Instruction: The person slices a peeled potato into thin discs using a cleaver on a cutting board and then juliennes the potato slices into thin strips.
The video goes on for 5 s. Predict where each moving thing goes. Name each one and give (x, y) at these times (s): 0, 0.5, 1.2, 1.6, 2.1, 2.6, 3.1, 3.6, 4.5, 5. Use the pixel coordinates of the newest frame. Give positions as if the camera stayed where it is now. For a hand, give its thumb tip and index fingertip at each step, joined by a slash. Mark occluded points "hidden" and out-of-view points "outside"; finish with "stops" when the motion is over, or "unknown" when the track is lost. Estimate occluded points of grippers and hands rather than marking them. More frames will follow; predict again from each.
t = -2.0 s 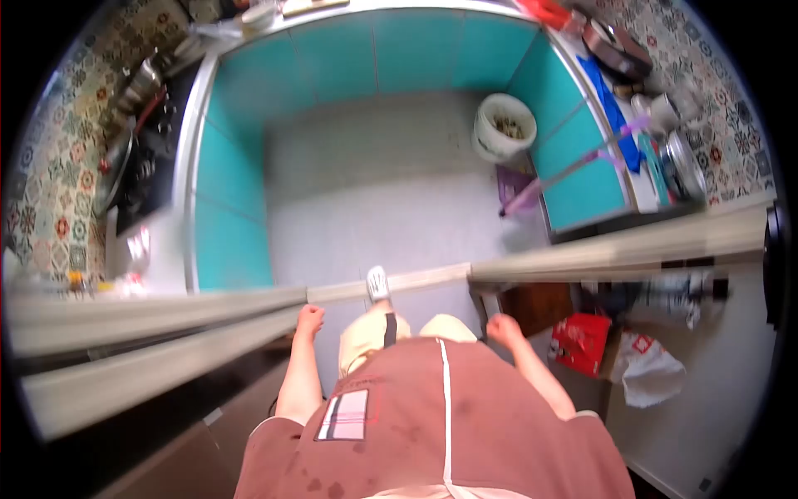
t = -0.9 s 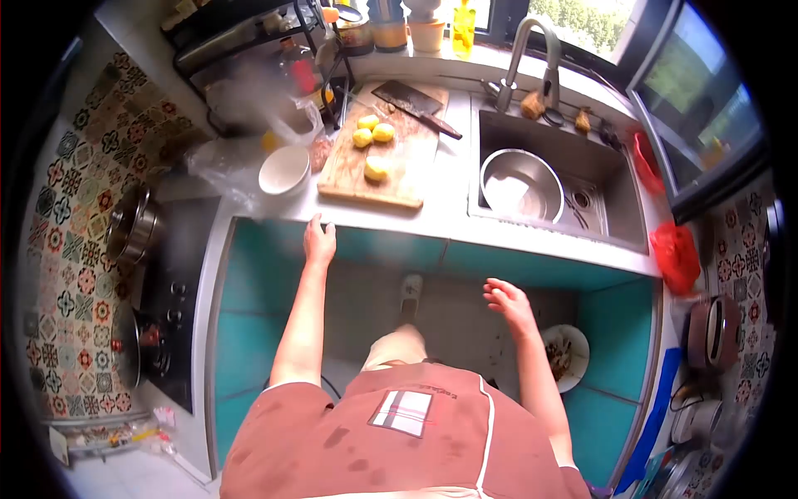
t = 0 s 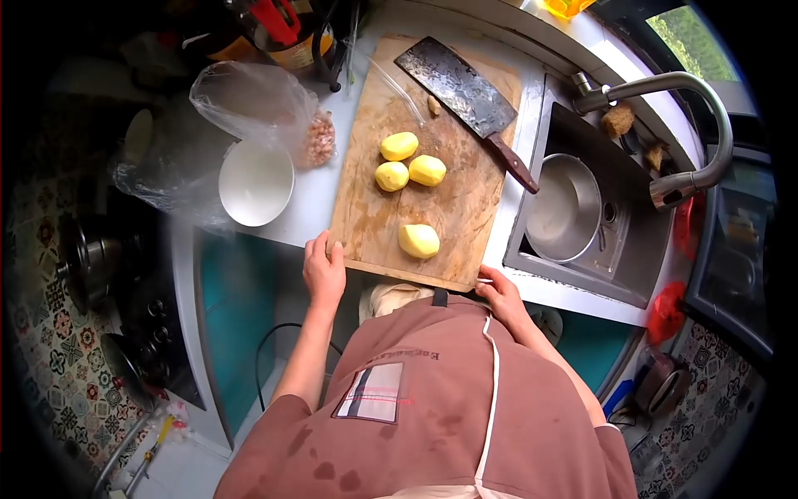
cleaver with dark handle: (465, 97) (469, 95) (595, 170) (494, 215) (479, 217) (487, 216) (499, 232) (493, 222) (477, 215) (453, 199)
large peeled potato: (419, 241) (419, 241) (423, 245) (431, 232) (440, 217) stops
cluster of three peeled potatoes: (407, 163) (420, 149) (419, 110) stops
left hand: (338, 242)/(325, 228) (433, 170)/(436, 137) (420, 262)/(441, 247) (439, 233)/(459, 219) (437, 235)/(448, 221) (436, 233)/(447, 219) (428, 236)/(441, 219) (429, 243)/(437, 223) (434, 242)/(441, 224) (435, 238)/(443, 224)
right hand: (480, 282)/(476, 263) (506, 177)/(506, 142) (553, 235)/(551, 236) (522, 275)/(522, 259) (509, 266)/(506, 246) (527, 277)/(521, 256) (544, 305)/(533, 273) (541, 296)/(529, 266) (533, 289)/(519, 258) (504, 260)/(490, 233)

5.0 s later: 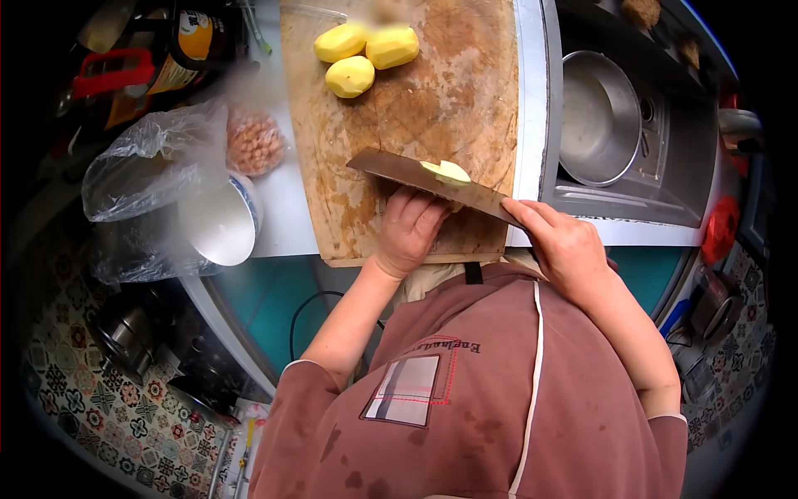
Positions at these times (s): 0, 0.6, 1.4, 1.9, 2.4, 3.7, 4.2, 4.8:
cleaver with dark handle: (443, 187) (497, 225) (491, 226) (448, 191) (445, 192) (551, 258) (558, 234) (478, 213)
large peeled potato: (436, 181) (437, 181) (437, 183) (438, 190) (439, 198) stops
left hand: (442, 210)/(446, 195) (438, 215)/(438, 192) (443, 218)/(442, 192) (436, 211)/(443, 198) (452, 121)/(459, 110) (459, 161)/(467, 142) (440, 153)/(452, 137) (439, 216)/(448, 205)
right hand: (535, 232)/(511, 202) (584, 282)/(567, 247) (579, 281)/(563, 249) (534, 236)/(511, 207) (530, 242)/(510, 213) (614, 313)/(606, 291) (597, 306)/(596, 285) (554, 265)/(544, 245)

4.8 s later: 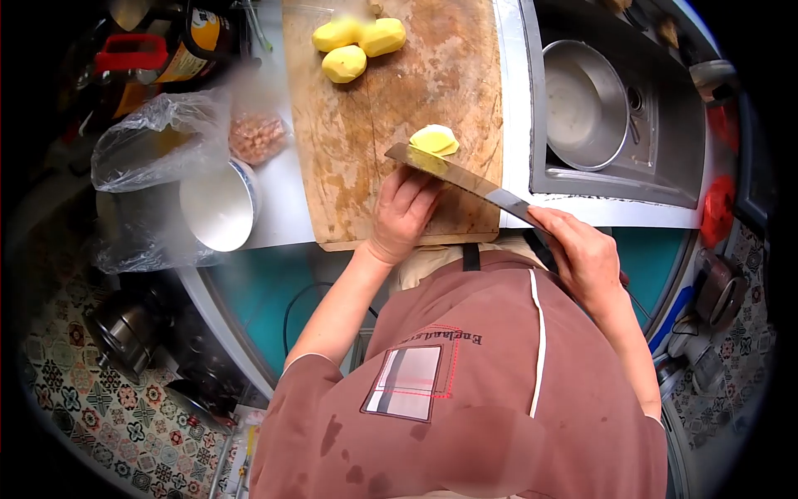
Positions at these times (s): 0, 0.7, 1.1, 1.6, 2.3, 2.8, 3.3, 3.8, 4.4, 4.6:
cleaver with dark handle: (469, 183) (508, 170) (475, 196) (483, 205) (446, 180) (478, 207) (439, 174) (488, 209) (462, 196) (485, 211)
left hand: (433, 195)/(440, 180) (383, 188)/(376, 186) (434, 200)/(438, 186) (427, 193)/(429, 173) (434, 198)/(438, 184) (431, 195)/(432, 175) (435, 194)/(439, 182) (424, 194)/(428, 177) (432, 200)/(433, 185) (429, 199)/(430, 179)
right hand: (549, 230)/(536, 209) (566, 233)/(558, 209) (563, 245)/(547, 219) (570, 256)/(555, 226) (538, 226)/(516, 197) (572, 260)/(553, 226) (531, 220)/(510, 193) (574, 262)/(557, 228) (551, 241)/(531, 211) (573, 265)/(556, 233)

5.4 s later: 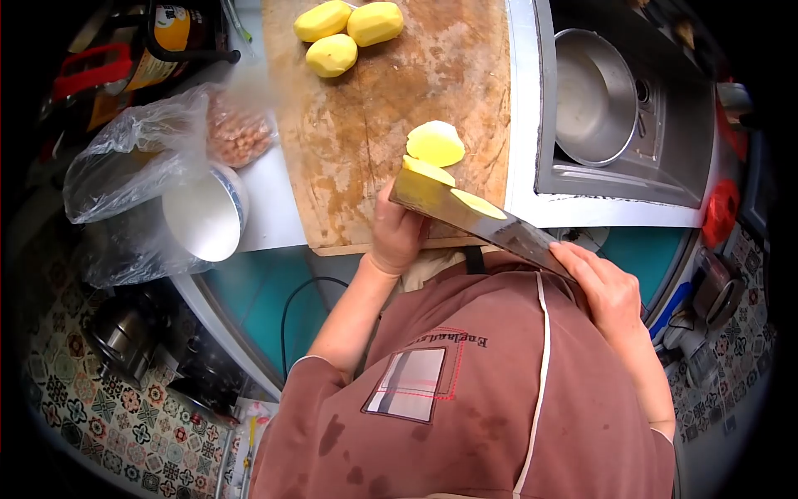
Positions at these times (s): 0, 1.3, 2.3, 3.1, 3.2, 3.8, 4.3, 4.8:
cleaver with dark handle: (478, 218) (486, 223) (482, 222) (489, 228) (486, 226) (448, 206) (476, 222) (431, 198)
right hand: (571, 273)/(555, 244) (574, 280)/(559, 249) (571, 278)/(556, 247) (573, 288)/(562, 256) (571, 286)/(560, 254) (542, 257)/(524, 228) (564, 278)/(551, 249) (528, 248)/(506, 218)

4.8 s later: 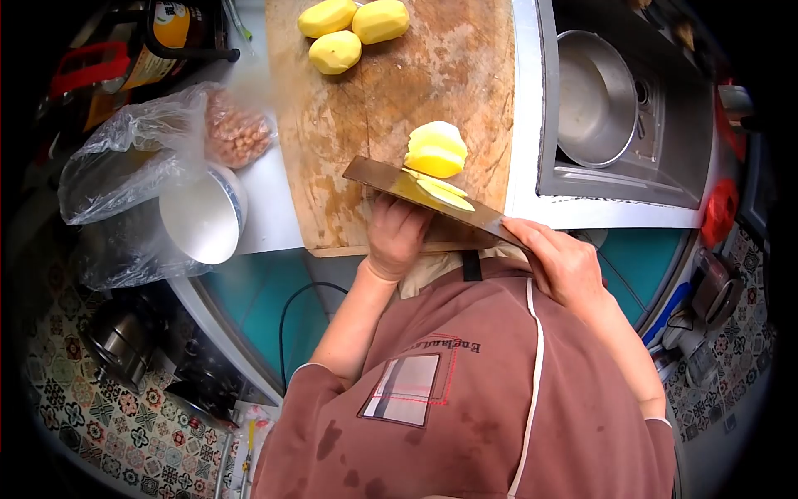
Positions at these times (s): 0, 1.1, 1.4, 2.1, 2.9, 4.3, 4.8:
cleaver with dark handle: (434, 200) (463, 177) (466, 189) (439, 199) (445, 204) hidden hidden
left hand: (423, 209)/(428, 199) (463, 197)/(460, 184) (446, 189)/(458, 170) (420, 176)/(448, 143) (415, 173)/(419, 165) unknown
right hand: (531, 250)/(510, 220) (522, 219)/(507, 197) (513, 224)/(501, 203) (509, 241)/(490, 219) (510, 246)/(489, 219) unknown

